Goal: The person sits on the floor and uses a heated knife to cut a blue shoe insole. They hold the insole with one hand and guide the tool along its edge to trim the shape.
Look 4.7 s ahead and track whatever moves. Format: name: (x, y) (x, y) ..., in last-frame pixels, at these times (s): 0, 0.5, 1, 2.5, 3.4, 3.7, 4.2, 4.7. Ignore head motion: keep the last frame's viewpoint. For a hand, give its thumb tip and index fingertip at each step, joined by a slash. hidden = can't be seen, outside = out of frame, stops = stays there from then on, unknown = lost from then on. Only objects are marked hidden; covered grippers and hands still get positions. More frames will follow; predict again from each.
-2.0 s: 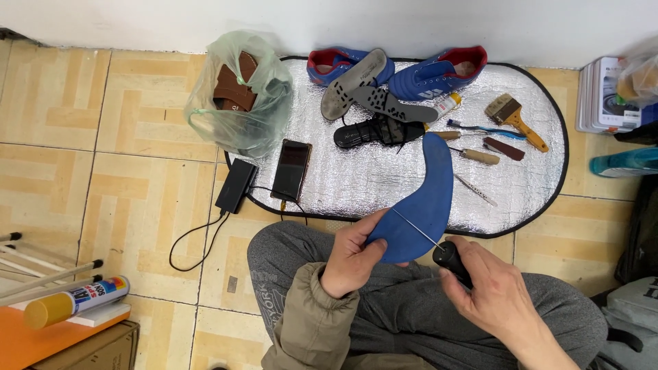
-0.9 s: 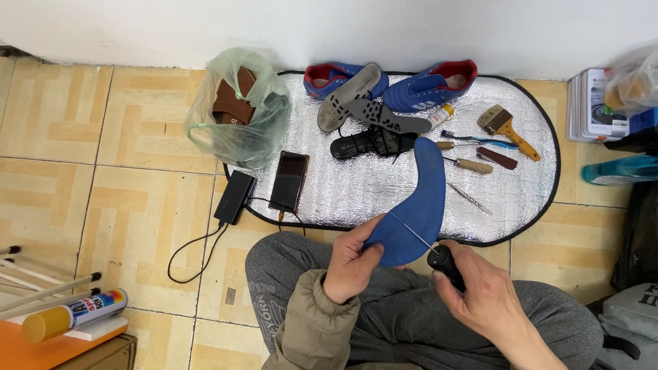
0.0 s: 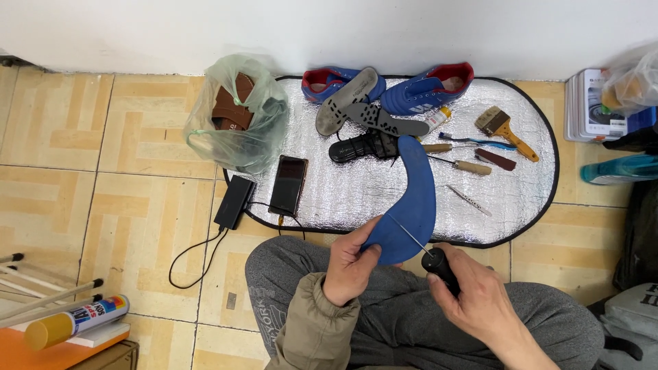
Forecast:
blue shoe insole: (412, 210) (412, 210) (414, 210) (416, 219) (420, 245) stops
black-handled heated knife: (436, 263) (436, 263) (434, 265) (439, 269) (446, 279) stops
left hand: (376, 253)/(387, 215) (377, 252)/(388, 216) (378, 252)/(389, 216) (380, 254)/(394, 215) (381, 266)/(402, 231) stops
right hand: (435, 278)/(438, 246) (435, 276)/(439, 247) (432, 280)/(435, 248) (437, 282)/(440, 252) (448, 293)/(448, 257) stops

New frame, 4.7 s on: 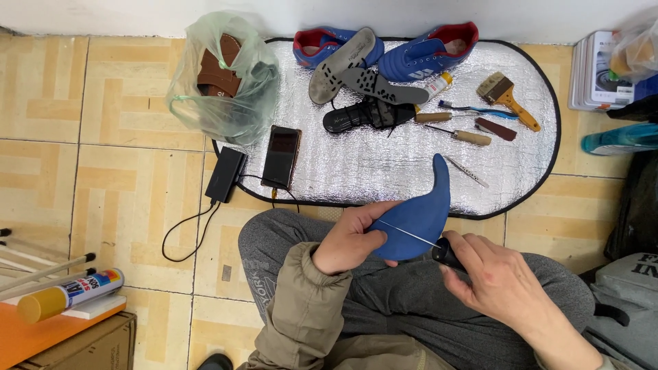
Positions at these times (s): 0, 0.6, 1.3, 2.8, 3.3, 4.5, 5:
blue shoe insole: (421, 217) (423, 218) (427, 216) (426, 217) (427, 217) (394, 215) (379, 218)
black-handled heated knife: (445, 252) (451, 249) (456, 249) (454, 249) (456, 248) (443, 240) (424, 235)
left hand: (382, 240)/(405, 204) (384, 241)/(405, 205) (386, 240)/(409, 202) (385, 241)/(410, 204) (387, 241)/(408, 204) (362, 188)/(393, 188) (368, 218)/(375, 186)
right hand: (448, 266)/(450, 232) (454, 263)/(456, 229) (458, 263)/(460, 228) (456, 263)/(457, 229) (458, 262)/(459, 229) (438, 253)/(437, 220) (419, 250)/(421, 217)

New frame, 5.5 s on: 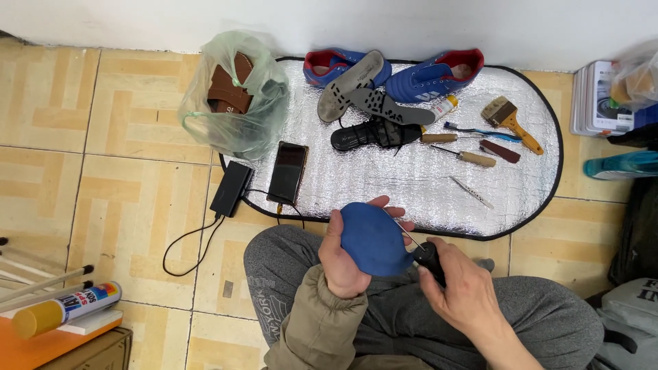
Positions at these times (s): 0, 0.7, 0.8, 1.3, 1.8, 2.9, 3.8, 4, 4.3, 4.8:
left hand: (333, 211)/(386, 197) (332, 212)/(386, 206) (333, 212)/(387, 206) (377, 245)/(389, 211) (373, 258)/(390, 211) (368, 261)/(388, 211) (368, 255)/(390, 211) (369, 257)/(390, 213) (369, 256)/(390, 212) (368, 262)/(393, 217)

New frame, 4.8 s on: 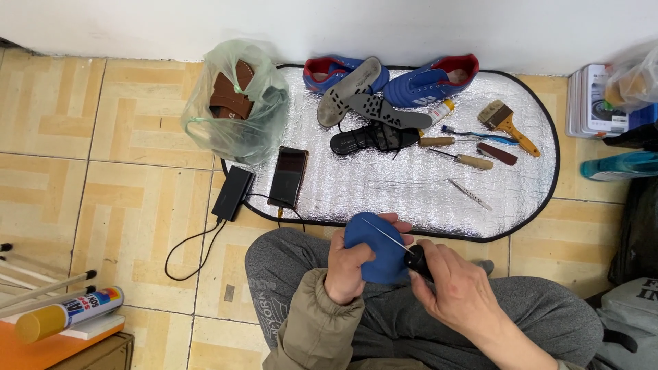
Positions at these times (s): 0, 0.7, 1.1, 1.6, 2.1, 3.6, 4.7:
blue shoe insole: (380, 250) (381, 246) (381, 245) (366, 225) (370, 224) (382, 198) (382, 198)
black-handled heated knife: (416, 259) (416, 259) (412, 261) (416, 259) (416, 264) (418, 251) (434, 272)
left hand: (368, 261)/(393, 217) (371, 257)/(394, 218) (371, 257)/(392, 216) (380, 222)/(383, 202) (375, 229)/(387, 206) (402, 214)/(410, 209) (328, 161)/(338, 169)
right hand: (416, 271)/(422, 240) (414, 271)/(418, 237) (410, 273)/(414, 242) (414, 272)/(417, 242) (413, 277)/(416, 246) (410, 267)/(415, 238) (421, 288)/(420, 266)

